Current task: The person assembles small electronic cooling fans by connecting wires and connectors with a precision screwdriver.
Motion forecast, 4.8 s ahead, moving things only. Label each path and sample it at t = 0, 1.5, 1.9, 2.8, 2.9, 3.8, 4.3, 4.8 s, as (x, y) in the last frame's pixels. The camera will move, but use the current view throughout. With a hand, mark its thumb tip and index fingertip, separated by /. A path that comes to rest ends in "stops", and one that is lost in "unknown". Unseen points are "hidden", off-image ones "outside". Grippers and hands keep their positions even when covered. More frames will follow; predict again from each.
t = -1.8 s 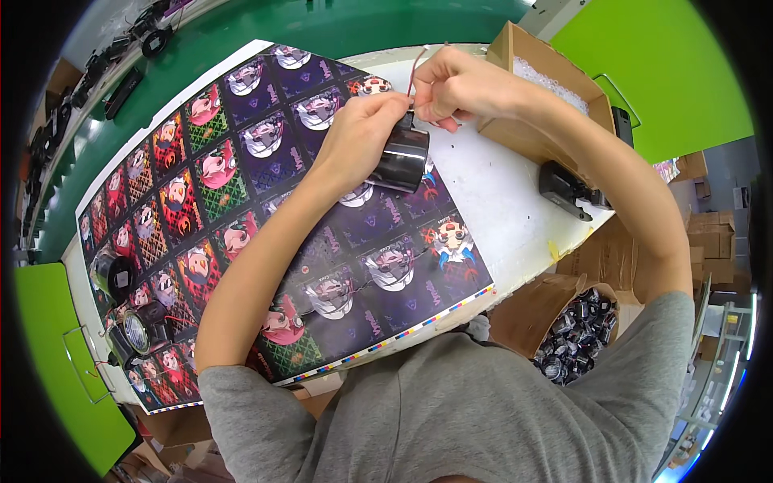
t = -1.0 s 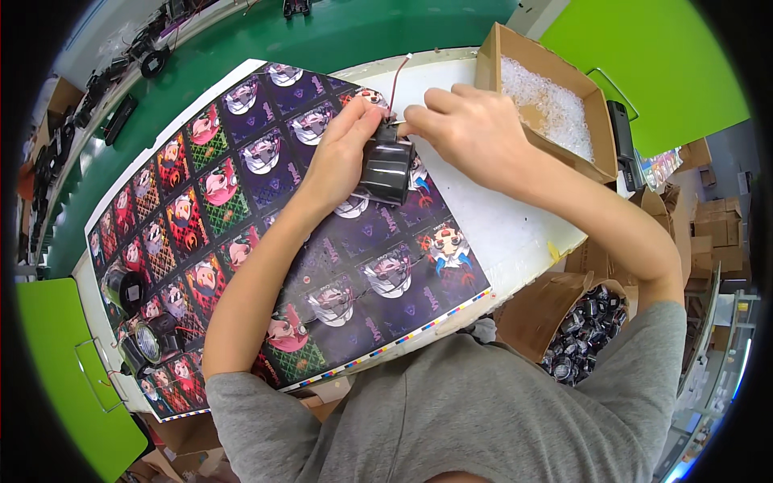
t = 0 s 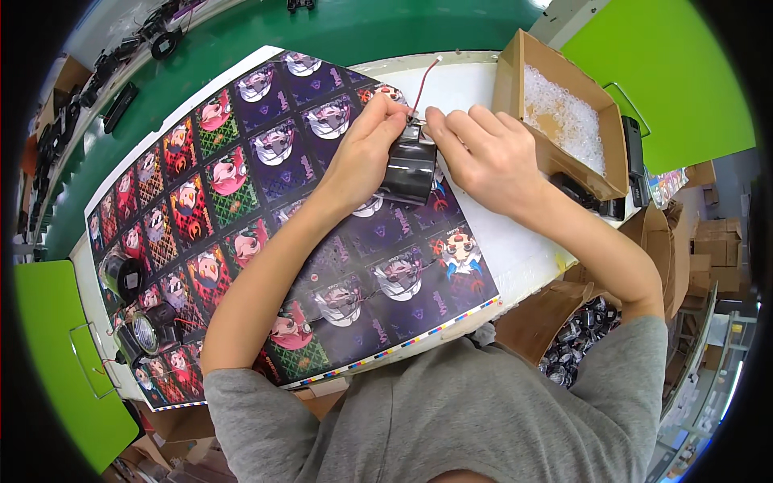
black cylindrical housing with red wires: (409, 167) (420, 180) (418, 179) (407, 173) (407, 174) (412, 179) (404, 181) (400, 180)
thin metal precision screwdriver: (422, 123) hidden hidden (462, 123) (474, 117) (449, 109) (446, 112) (443, 116)
left hand: (400, 113)/(411, 121) (419, 124)/(416, 132) (422, 126)/(420, 132) (417, 124)/(435, 120) (419, 128)/(431, 119) (416, 132)/(429, 108) (415, 138)/(417, 108) (408, 144)/(414, 111)
right hand: (447, 138)/(448, 125) (427, 139)/(473, 153) (431, 137)/(453, 138) (473, 136)/(472, 131) (462, 125)/(455, 119) (438, 130)/(429, 127) (434, 129)/(426, 129) (431, 128)/(422, 129)

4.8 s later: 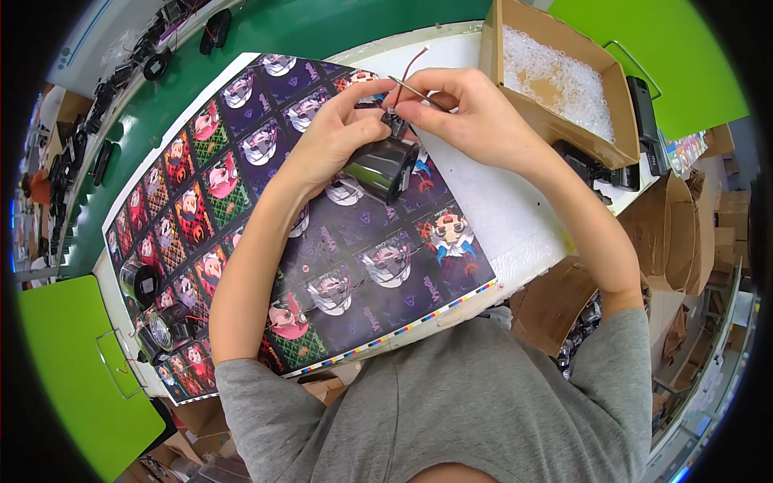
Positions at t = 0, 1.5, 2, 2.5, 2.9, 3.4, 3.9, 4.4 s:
black cylindrical housing with red wires: (383, 164) (394, 162) (400, 162) (404, 160) (401, 161) (410, 163) stops
thin metal precision screwdriver: (417, 93) (420, 100) (423, 95) (455, 94) (458, 81) (446, 89) (437, 95) (437, 113)
left hand: (385, 127)/(394, 92) (368, 91)/(389, 73) (372, 90)/(394, 72) (377, 90)/(393, 73) (384, 99)/(408, 95) (388, 95)/(402, 107) (408, 121)/(409, 112) (408, 120)/(412, 108)
right hand: (403, 107)/(398, 109) (400, 122)/(401, 115) (399, 122)/(399, 110) (450, 113)/(422, 99) (435, 102)/(423, 95) (421, 117)/(418, 115) (421, 123)/(423, 117) (420, 119)/(429, 107)

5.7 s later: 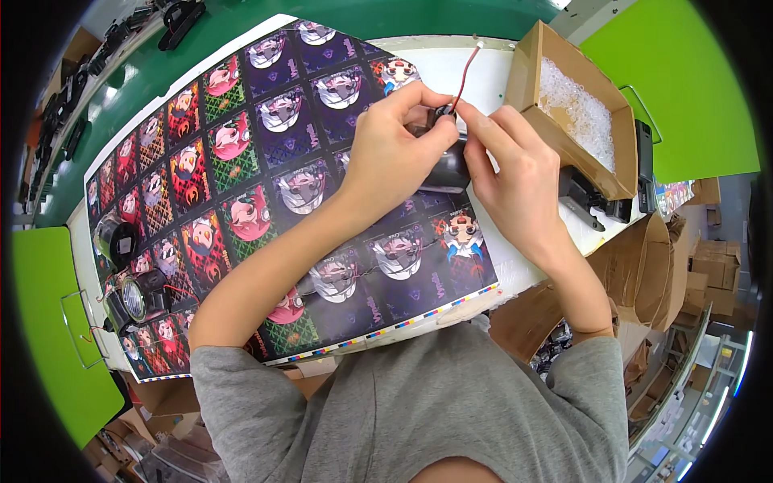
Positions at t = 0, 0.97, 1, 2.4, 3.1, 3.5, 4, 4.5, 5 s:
black cylindrical housing with red wires: (444, 161) (442, 174) (440, 174) (417, 182) (420, 185) (418, 184) (421, 184) (451, 169) (448, 156)
thin metal precision screwdriver: hidden (484, 133) (483, 136) (569, 97) (566, 65) (551, 66) (531, 67) (530, 88) (513, 114)
left hand: (447, 124)/(446, 113) (455, 128)/(464, 121) (452, 125)/(463, 122) (452, 135)/(451, 126) (463, 134)/(462, 126) (461, 134)/(463, 128) (452, 122)/(456, 117) (437, 159)/(415, 116) (445, 136)/(407, 92)
right hand: (471, 142)/(462, 109) (496, 145)/(475, 130) (495, 146)/(474, 131) (534, 106)/(523, 96) (517, 76)/(501, 52) (531, 93)/(503, 31) (494, 90)/(489, 84) (485, 86)/(476, 85) (493, 124)/(476, 95)

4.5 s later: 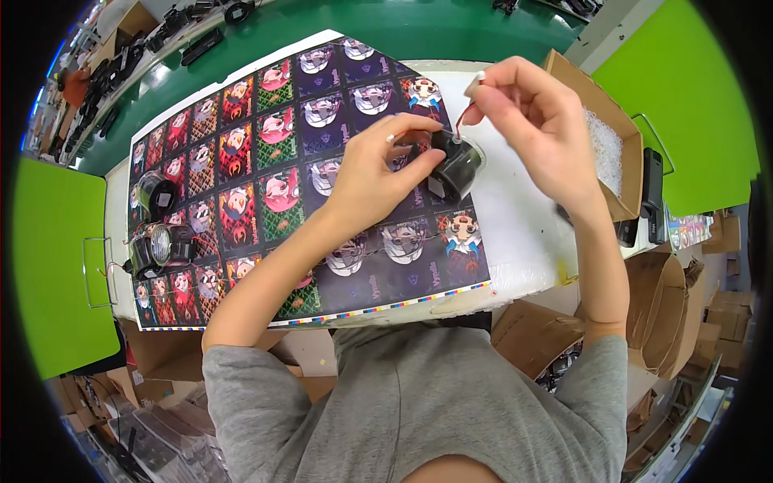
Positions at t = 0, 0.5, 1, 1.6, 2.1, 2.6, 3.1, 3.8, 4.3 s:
thin metal precision screwdriver: (517, 97) (513, 125) (502, 123) hidden hidden (513, 132) (505, 142) (499, 149) hidden
left hand: (445, 159)/(430, 122) (456, 143)/(428, 104) (456, 138)/(456, 119) (465, 144)/(461, 126) (463, 146)/(461, 125) (464, 149)/(462, 125) (463, 144)/(463, 127) (466, 144)/(466, 125) (453, 120)/(457, 115)
right hand: (479, 95)/(474, 95) (494, 133)/(482, 108) (472, 128)/(466, 120) (475, 136)/(468, 128) (479, 141)/(470, 129) (472, 143)/(473, 126) (476, 143)/(479, 132) (480, 147)/(493, 138) (484, 156)/(474, 127)

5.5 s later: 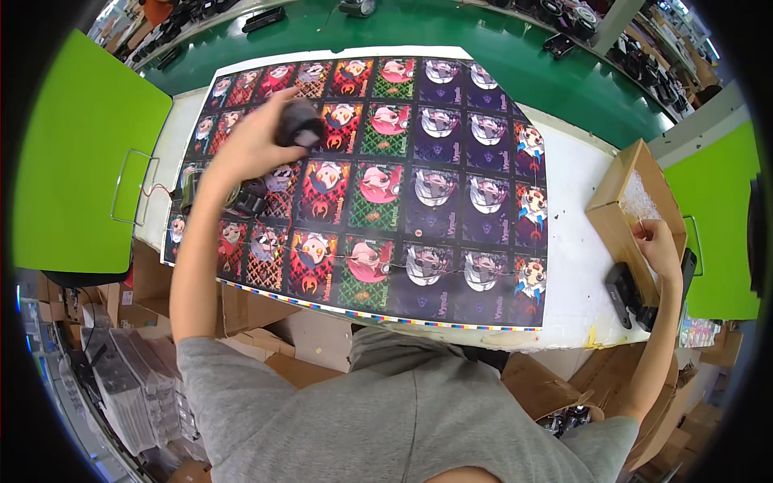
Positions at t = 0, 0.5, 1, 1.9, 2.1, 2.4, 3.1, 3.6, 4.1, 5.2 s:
black cylindrical housing with red wires: (300, 124) (404, 131) (381, 183) (443, 171) (443, 170) (442, 176) (462, 187) (468, 156) (459, 155) (496, 151)
thin metal precision screwdriver: hidden hidden (562, 138) hidden hidden hidden hidden (557, 110) (563, 101) (537, 68)
left hand: (299, 152)/(297, 89) (358, 152)/(351, 147) (406, 116)/(401, 114) (369, 15)/outside (333, 9)/outside (392, 25)/(374, 12) (505, 128)/(496, 121) (508, 110)/(506, 111) (507, 105)/(505, 106) (485, 144)/(493, 137)
right hand: (634, 240)/(633, 238) (648, 197)/(652, 197) (521, 147)/(515, 132) (476, 158)/(480, 145) (476, 157)/(480, 146) (495, 147)/(499, 137) (531, 97)/(533, 85) (529, 101)/(523, 94) (525, 99)/(521, 87) (517, 68)/(520, 59)

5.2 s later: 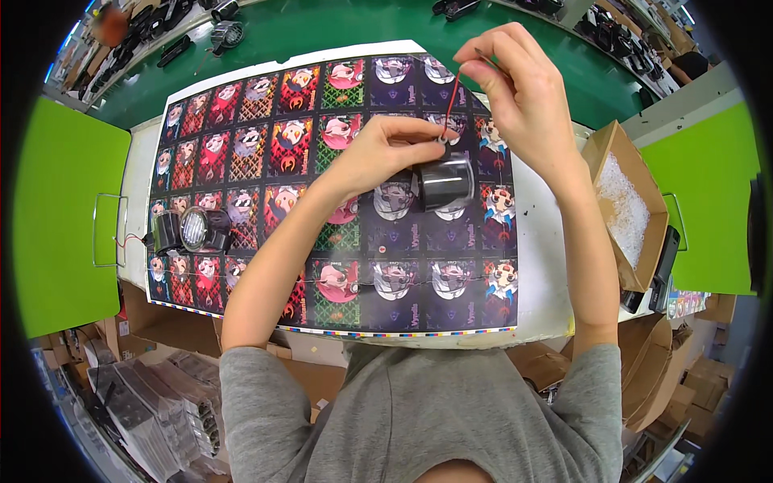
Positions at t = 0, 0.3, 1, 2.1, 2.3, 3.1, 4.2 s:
left hand: (443, 149)/(451, 138) (447, 160)/(448, 133) (450, 162)/(456, 141) (454, 165)/(458, 137) (454, 167)/(458, 133) (448, 161)/(451, 128) (448, 160)/(445, 131)
right hand: (470, 66)/(473, 56) (469, 82)/(471, 62) (481, 174)/(468, 149) (478, 176)/(466, 154) (474, 175)/(464, 153) (476, 184)/(465, 150) (469, 175)/(458, 143)

